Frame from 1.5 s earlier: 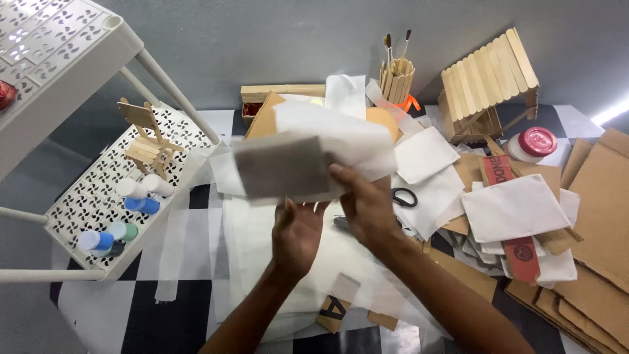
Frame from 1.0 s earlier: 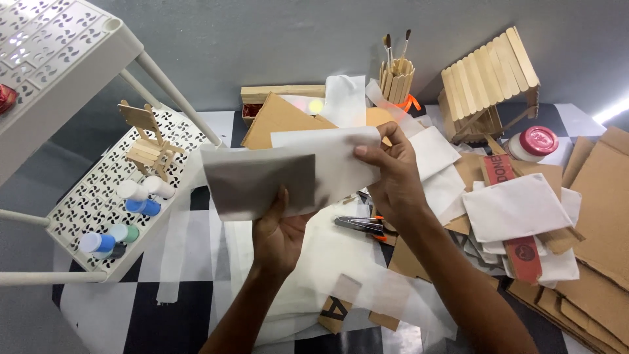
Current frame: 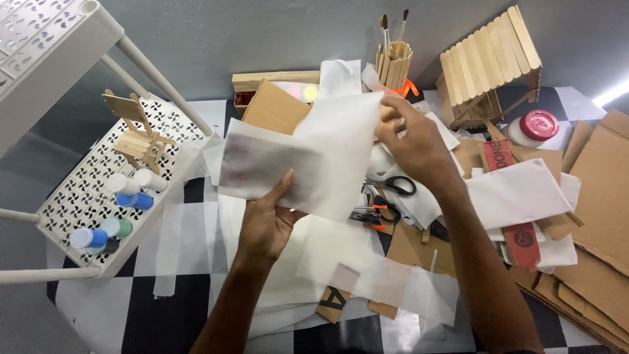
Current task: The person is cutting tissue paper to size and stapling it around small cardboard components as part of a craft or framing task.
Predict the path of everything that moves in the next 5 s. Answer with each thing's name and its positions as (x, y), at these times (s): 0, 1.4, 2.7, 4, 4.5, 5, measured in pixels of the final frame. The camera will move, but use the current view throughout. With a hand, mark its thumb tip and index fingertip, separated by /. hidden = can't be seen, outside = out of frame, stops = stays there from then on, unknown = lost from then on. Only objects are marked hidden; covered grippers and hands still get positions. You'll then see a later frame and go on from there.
cardboard piece wrapped in white tissue: (280, 169) (198, 157) (209, 161) (271, 176) (272, 178) (268, 180)
black-handled scissors: (387, 186) (396, 176) (292, 202) (342, 223) stops
left hand: (289, 176)/(287, 164) (213, 158)/(205, 140) (218, 160)/(218, 147) (286, 179)/(287, 167) stops
right hand: (379, 129)/(378, 102) (400, 213)/(392, 176) (291, 239)/(282, 203) (332, 254)/(331, 218) stops

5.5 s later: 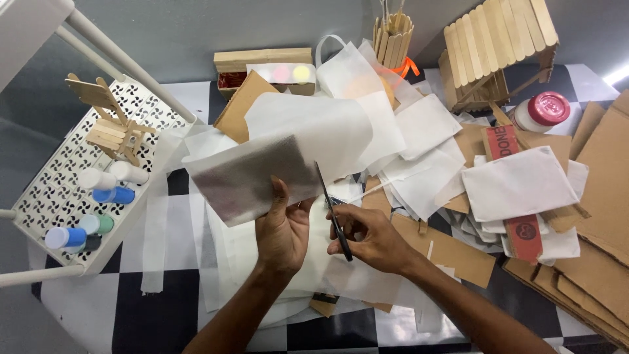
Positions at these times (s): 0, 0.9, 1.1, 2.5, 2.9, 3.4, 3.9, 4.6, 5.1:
cardboard piece wrapped in white tissue: (255, 175) (258, 175) (259, 174) (277, 178) (278, 177) (279, 179) (284, 179) stops
black-handled scissors: (333, 214) (333, 213) (334, 215) (342, 207) (343, 206) (344, 203) (347, 204) stops
left hand: (274, 174)/(272, 163) (278, 174)/(274, 161) (279, 175)/(274, 161) (295, 180)/(290, 164) (298, 182)/(291, 164) (300, 181)/(295, 162) (303, 181)/(299, 164) (304, 179)/(303, 165) (306, 180)/(307, 165)
right hand: (326, 250)/(322, 218) (327, 252)/(321, 220) (328, 253)/(323, 218) (332, 243)/(329, 209) (334, 243)/(330, 209) (336, 238)/(334, 206) (339, 237)/(334, 203) (342, 235)/(337, 201) (344, 233)/(341, 199)

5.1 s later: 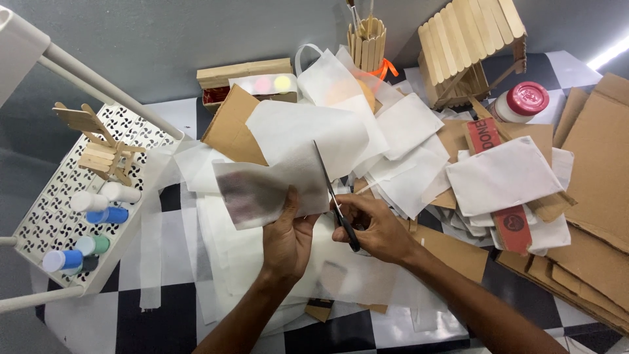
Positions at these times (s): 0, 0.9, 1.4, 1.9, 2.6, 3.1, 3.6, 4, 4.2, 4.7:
cardboard piece wrapped in white tissue: (271, 188) (216, 164) (240, 169) (240, 170) (241, 170) (248, 170) (245, 168) (241, 163) (254, 160) (274, 161)
black-handled scissors: (334, 204) (340, 231) (339, 225) (330, 224) (329, 222) (329, 220) (332, 216) (347, 186) (349, 188) (347, 198)
white tissue offcut: hidden (285, 146) (302, 157) (303, 168) (306, 158) (310, 157) (318, 146) stops
left hand: (289, 187)/(289, 173) (232, 185)/(229, 157) (256, 198)/(245, 161) (258, 190)/(244, 156) (257, 189)/(244, 159) (262, 191)/(252, 162) (263, 190)/(252, 163) (257, 179)/(253, 160) (265, 179)/(269, 160) (287, 187)/(275, 168)
right hand: (331, 237)/(327, 203) (353, 262)/(333, 240) (347, 256)/(326, 219) (343, 252)/(328, 219) (340, 251)/(327, 219) (341, 248)/(328, 215) (340, 243)/(330, 210) (362, 208)/(359, 174) (361, 213)/(360, 174) (365, 214)/(358, 201)

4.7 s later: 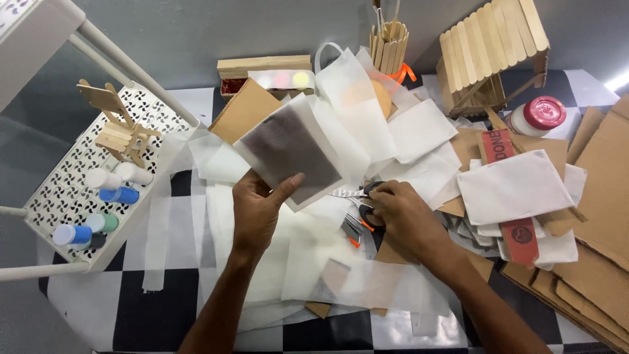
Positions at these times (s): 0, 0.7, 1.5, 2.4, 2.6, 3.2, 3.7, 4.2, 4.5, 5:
cardboard piece wrapped in white tissue: (290, 153) (337, 165) (320, 151) (340, 162) (339, 161) (308, 146) (294, 138) (299, 142) (309, 148) (328, 164)
black-handled scissors: (361, 195) (370, 193) (384, 190) stops
metal stapler with orange tips: (355, 230) (355, 230) (355, 230) (355, 230) (355, 230) (352, 226) (378, 235) (363, 200) (365, 213) (368, 223)
left hand: (300, 180)/(290, 160) (338, 201)/(338, 182) (326, 190)/(325, 179) (347, 204)/(346, 186) (347, 204)/(350, 189) (322, 192)/(320, 183) (312, 186)/(306, 171) (319, 185)/(313, 171) (328, 190)/(324, 184) (344, 201)/(338, 201)
right hand: (373, 215)/(368, 201) (356, 206)/(357, 199) (354, 211)/(352, 216) (357, 207)/(354, 202) (358, 207)/(357, 208) (341, 231)/(347, 208) (375, 234)/(364, 184) (376, 205)/(366, 181) (370, 209)/(349, 202) (358, 206)/(349, 212)

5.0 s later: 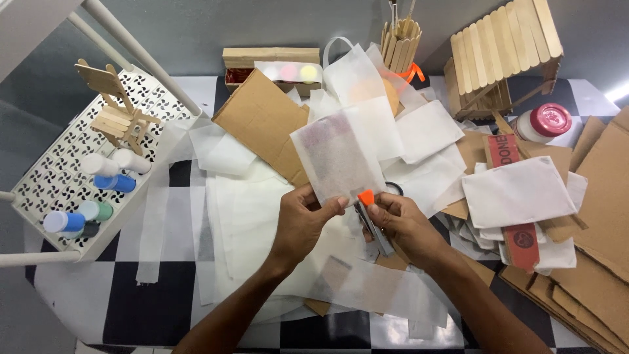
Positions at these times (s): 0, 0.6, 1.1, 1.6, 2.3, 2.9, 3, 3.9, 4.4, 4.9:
cardboard piece wrapped in white tissue: (335, 160) (337, 163) (341, 166) (343, 178) (344, 180) (348, 181) (342, 175) (323, 142) stops
metal stapler with orange tips: (374, 222) (379, 223) (384, 225) (388, 230) (391, 229) (391, 235) (385, 231) (391, 212) (393, 232) (392, 231)
left hand: (350, 199)/(343, 199) (354, 201)/(346, 202) (356, 204)/(348, 201) (358, 206)/(348, 200) (362, 209)/(349, 201) (363, 210)/(352, 204) (355, 204)/(344, 199) (329, 185)/(325, 167) (327, 183)/(318, 165) (332, 186)/(322, 166)
right hand: (363, 204)/(353, 210) (364, 202)/(361, 215) (366, 196)/(366, 220) (364, 197)/(366, 221) (367, 194)/(372, 224) (365, 202)/(376, 227) (360, 201)/(370, 226) (398, 184)/(366, 204) (373, 198)/(366, 213) (374, 196)/(366, 235)

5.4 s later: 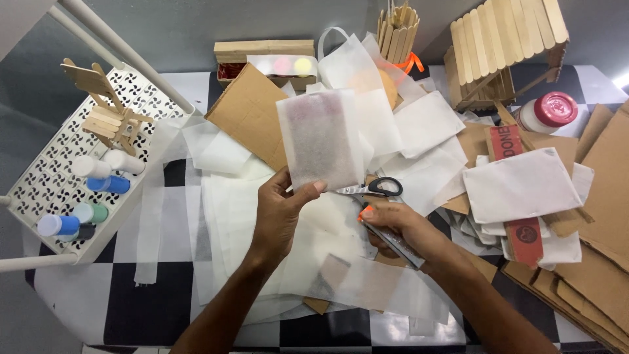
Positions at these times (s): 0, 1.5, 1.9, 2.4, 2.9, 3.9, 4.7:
cardboard piece wrapped in white tissue: (319, 142) (315, 145) (317, 146) (318, 146) (338, 162) (327, 177) (335, 185)
metal stapler with orange tips: (391, 237) (391, 233) (404, 225) (398, 225) (372, 237) (392, 231) (386, 236)
left hand: (329, 183)/(317, 162) (333, 185)/(319, 166) (334, 185)/(320, 165) (334, 186)/(320, 167) (353, 203)/(341, 189) (353, 204)/(337, 194) (360, 209)/(346, 200)
right hand: (362, 208)/(369, 226) (354, 193)/(366, 220) (372, 194)/(389, 220) (373, 186)/(383, 228) (353, 207)/(355, 232) (367, 191)/(372, 231) (357, 201)/(368, 235)

